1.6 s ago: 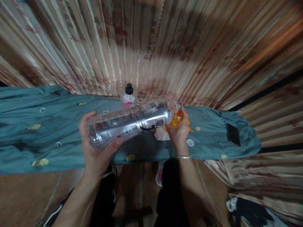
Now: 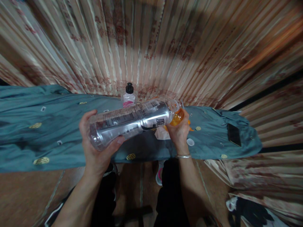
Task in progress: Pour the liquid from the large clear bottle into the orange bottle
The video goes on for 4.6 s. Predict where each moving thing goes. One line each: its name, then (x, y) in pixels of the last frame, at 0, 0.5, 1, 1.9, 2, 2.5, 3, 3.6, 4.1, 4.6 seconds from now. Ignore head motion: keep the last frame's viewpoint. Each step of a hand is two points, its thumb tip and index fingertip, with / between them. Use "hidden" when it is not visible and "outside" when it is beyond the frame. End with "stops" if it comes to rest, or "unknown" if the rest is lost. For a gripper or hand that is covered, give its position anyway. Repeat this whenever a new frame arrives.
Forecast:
left hand: (126, 138)/(96, 111) (126, 139)/(96, 111) (125, 139)/(97, 112) (130, 144)/(98, 111) (130, 144)/(99, 111) (130, 143)/(99, 112) (126, 140)/(100, 112) (124, 140)/(99, 114) (124, 140)/(98, 112) (125, 140)/(101, 115)

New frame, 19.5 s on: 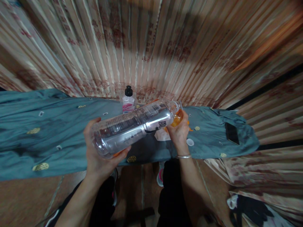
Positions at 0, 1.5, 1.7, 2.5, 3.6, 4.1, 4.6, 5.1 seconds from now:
large clear plastic bottle: (134, 127) (135, 128) (134, 128) (133, 125) (132, 119) (133, 123) (131, 125) (129, 125)
left hand: (130, 144)/(102, 119) (132, 144)/(104, 117) (131, 143)/(105, 118) (129, 139)/(105, 118) (128, 134)/(105, 111) (129, 139)/(102, 112) (128, 141)/(101, 113) (128, 141)/(97, 110)

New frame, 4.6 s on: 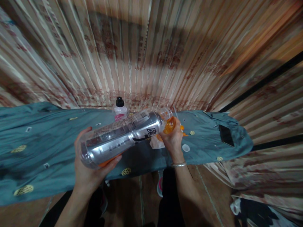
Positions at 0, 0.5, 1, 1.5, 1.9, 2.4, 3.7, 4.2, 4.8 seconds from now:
left hand: (121, 154)/(91, 127) (120, 154)/(86, 125) (120, 155)/(85, 125) (118, 154)/(85, 126) (118, 154)/(85, 125) (118, 154)/(84, 125) stops

